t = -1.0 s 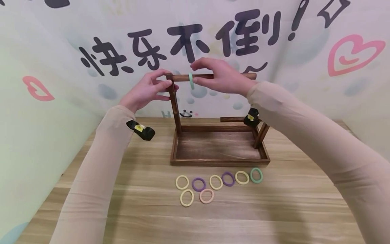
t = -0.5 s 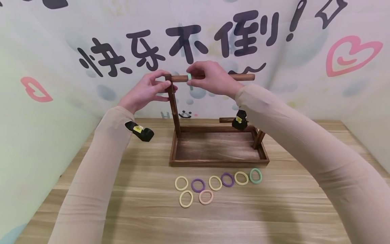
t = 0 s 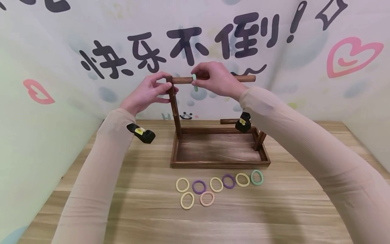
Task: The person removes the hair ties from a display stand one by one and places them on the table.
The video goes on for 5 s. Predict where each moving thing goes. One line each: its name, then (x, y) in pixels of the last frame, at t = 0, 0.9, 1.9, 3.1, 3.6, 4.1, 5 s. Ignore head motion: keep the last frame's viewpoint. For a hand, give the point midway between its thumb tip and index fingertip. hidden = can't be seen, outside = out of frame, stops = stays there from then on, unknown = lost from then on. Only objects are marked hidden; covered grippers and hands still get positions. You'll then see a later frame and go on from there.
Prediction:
mint green hair tie: (195, 83) (217, 78) (243, 76) (271, 97) (268, 117) (263, 136) (244, 165)
right hand: (192, 81) (214, 76) (241, 73) (271, 94) (269, 115) (263, 133) (244, 162)

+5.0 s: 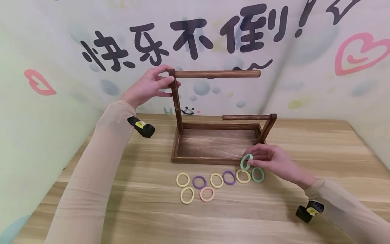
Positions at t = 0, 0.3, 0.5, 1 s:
mint green hair tie: (246, 162) (241, 173) (238, 180) (237, 187)
right hand: (246, 159) (240, 170) (237, 177) (237, 184)

